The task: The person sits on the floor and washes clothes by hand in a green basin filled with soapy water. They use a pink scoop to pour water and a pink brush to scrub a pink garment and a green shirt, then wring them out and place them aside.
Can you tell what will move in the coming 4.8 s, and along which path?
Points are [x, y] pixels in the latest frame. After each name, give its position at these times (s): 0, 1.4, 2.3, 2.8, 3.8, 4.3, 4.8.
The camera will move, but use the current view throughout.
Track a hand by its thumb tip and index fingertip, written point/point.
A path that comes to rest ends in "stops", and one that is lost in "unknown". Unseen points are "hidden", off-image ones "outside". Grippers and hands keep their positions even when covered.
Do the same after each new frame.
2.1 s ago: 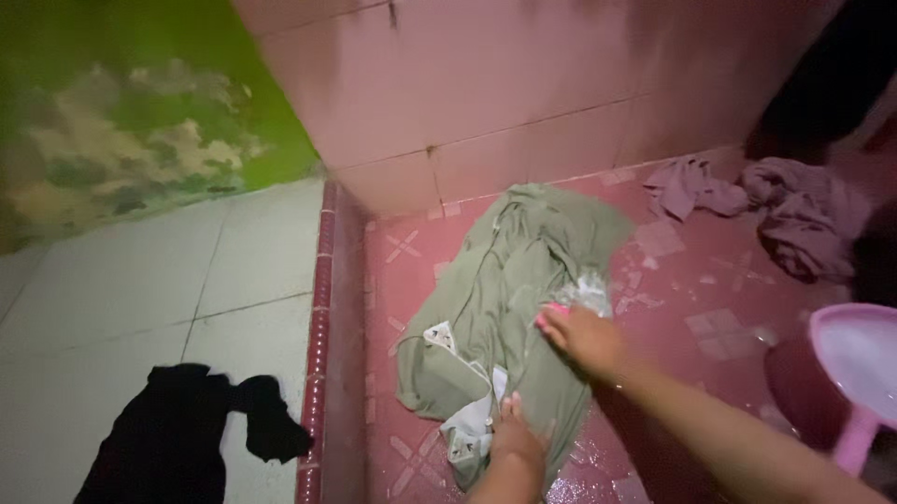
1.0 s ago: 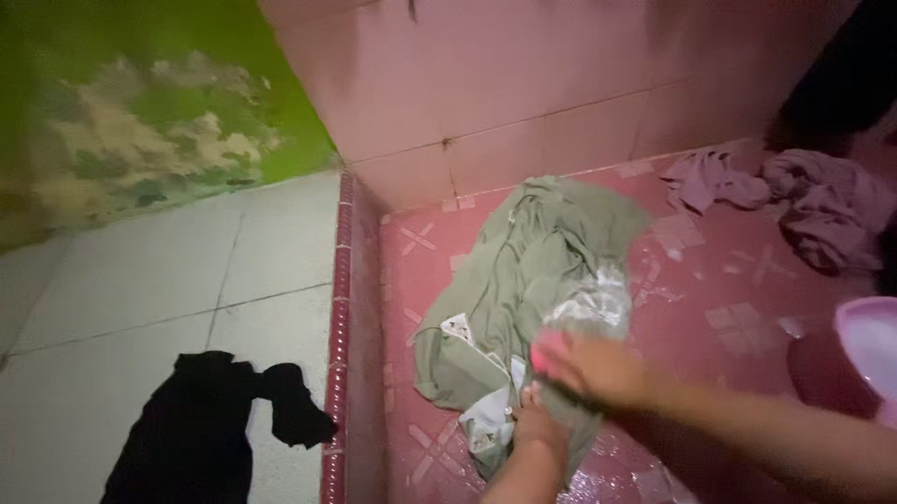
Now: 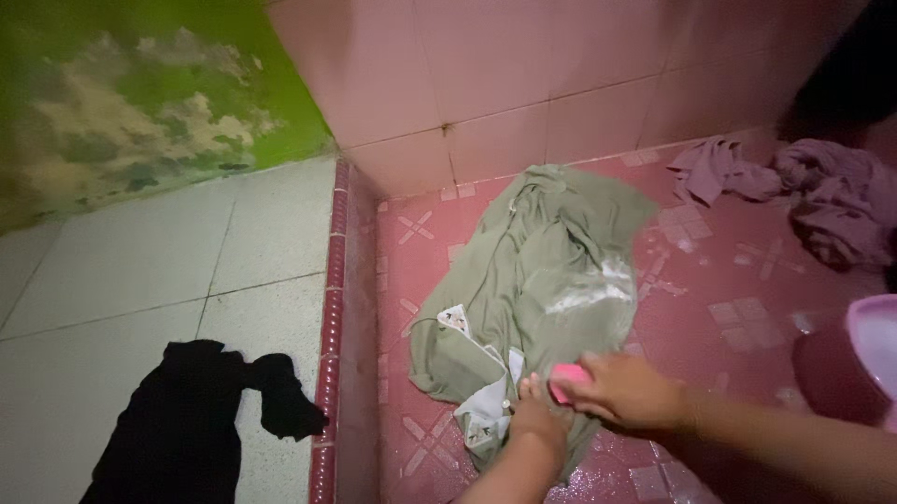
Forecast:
pink scrub brush: [570, 382] [556, 380] [615, 271] [588, 288] [576, 323] [591, 295] [608, 287]
left hand: [560, 442]/[573, 402] [567, 452]/[560, 443] [599, 463]/[565, 403] [602, 479]/[578, 417] [569, 429]/[568, 384] [570, 434]/[576, 385] [562, 442]/[577, 396]
right hand: [571, 365]/[583, 358] [559, 312]/[552, 319] [599, 291]/[590, 272] [577, 317]/[566, 300] [572, 336]/[561, 327] [580, 322]/[568, 300] [594, 313]/[596, 294]

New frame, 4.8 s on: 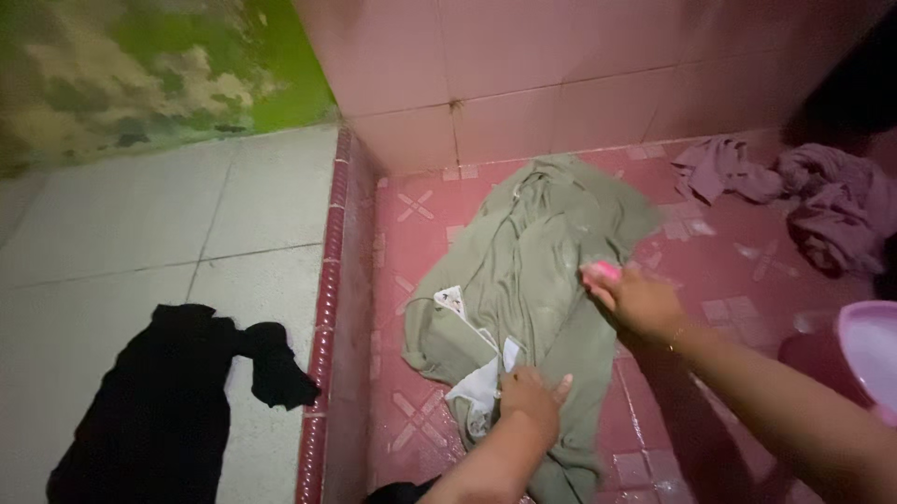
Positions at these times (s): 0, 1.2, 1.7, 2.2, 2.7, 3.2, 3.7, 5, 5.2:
pink scrub brush: [604, 274] [665, 259] outside outside outside [571, 328] [567, 386] [566, 374] [598, 284]
green shirt: [521, 305] [533, 319] [549, 345] [549, 343] [547, 332] [536, 319] [530, 314] [519, 306] [519, 306]
left hand: [546, 424]/[564, 380] [576, 410]/[571, 390] [588, 432]/[582, 417] [592, 452]/[597, 409] [583, 469]/[598, 401] [577, 456]/[580, 397] [520, 482]/[576, 416] [566, 457]/[577, 407] [560, 448]/[573, 393]
right hand: [589, 299]/[591, 281] [678, 252]/[669, 265] outside outside outside [581, 348]/[582, 339] [576, 376]/[562, 364] [567, 358]/[559, 368] [593, 302]/[587, 283]

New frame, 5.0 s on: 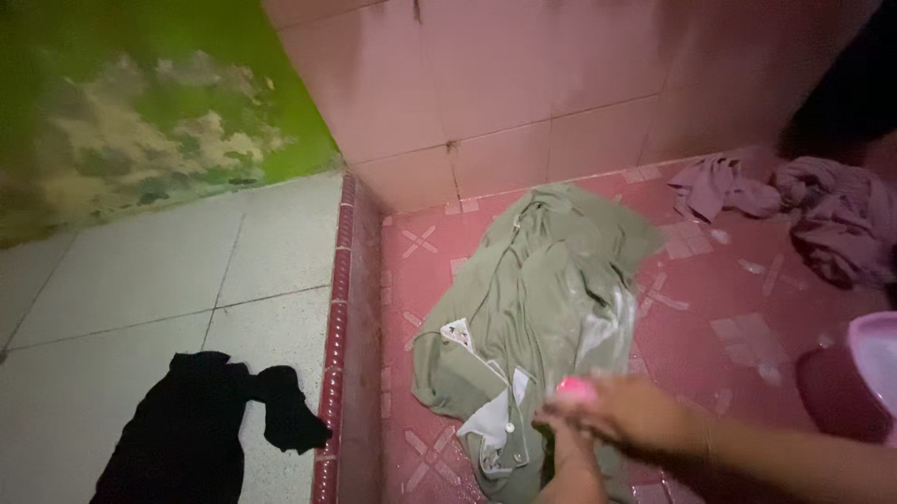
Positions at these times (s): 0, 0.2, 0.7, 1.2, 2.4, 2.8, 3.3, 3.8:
pink scrub brush: [576, 392] [604, 302] [599, 297] [653, 261] [692, 337] [705, 340] [723, 364] [683, 372]
green shirt: [528, 328] [528, 327] [539, 327] [550, 338] [564, 341] [572, 353] [565, 343] [560, 343]
left hand: [584, 479]/[592, 427] [577, 469]/[587, 412] [585, 430]/[585, 420] [583, 430]/[584, 418] [600, 419]/[597, 411] [586, 395]/[586, 389] [586, 428]/[582, 419] [574, 462]/[570, 413]
right hand: [576, 376]/[570, 386] [600, 320]/[593, 302] [601, 318]/[603, 300] [645, 255]/[640, 259] [677, 354]/[697, 346] [699, 327]/[690, 334] [715, 346]/[709, 369] [665, 371]/[668, 361]

